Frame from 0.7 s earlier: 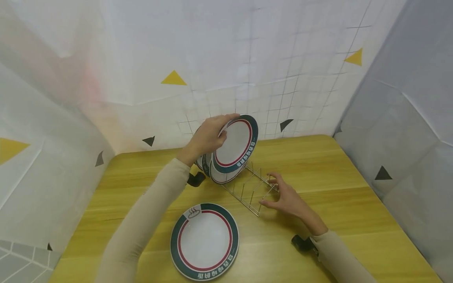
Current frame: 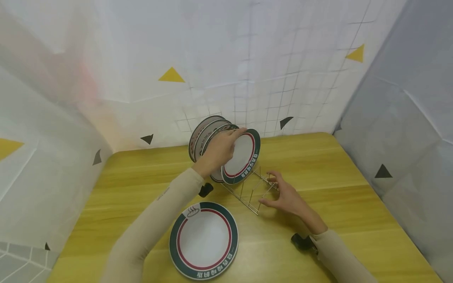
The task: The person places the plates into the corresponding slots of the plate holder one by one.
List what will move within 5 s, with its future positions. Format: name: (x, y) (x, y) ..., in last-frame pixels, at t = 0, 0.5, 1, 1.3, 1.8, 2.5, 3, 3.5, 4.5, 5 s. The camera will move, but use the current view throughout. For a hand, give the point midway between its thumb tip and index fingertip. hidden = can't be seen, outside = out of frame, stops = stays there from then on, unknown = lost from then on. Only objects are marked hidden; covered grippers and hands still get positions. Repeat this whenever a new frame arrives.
white plate with green and red rim: (204, 240) (204, 240) (204, 240) (204, 240) (204, 240) (204, 240) (200, 237) (193, 216) (239, 140) (245, 152)
left hand: (245, 136) (241, 142) (241, 145) (229, 148) (186, 200) (190, 221) (189, 213) (185, 192) (234, 123) (247, 133)

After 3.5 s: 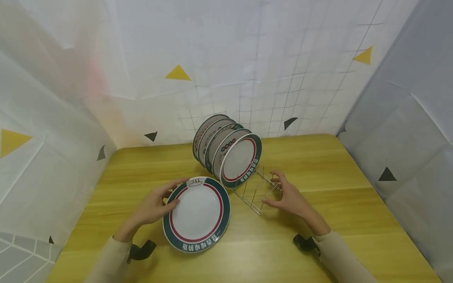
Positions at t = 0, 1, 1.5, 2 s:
white plate with green and red rim: (197, 214) (245, 139) (250, 152) (254, 160)
left hand: (189, 191) (240, 123) (252, 133) (261, 141)

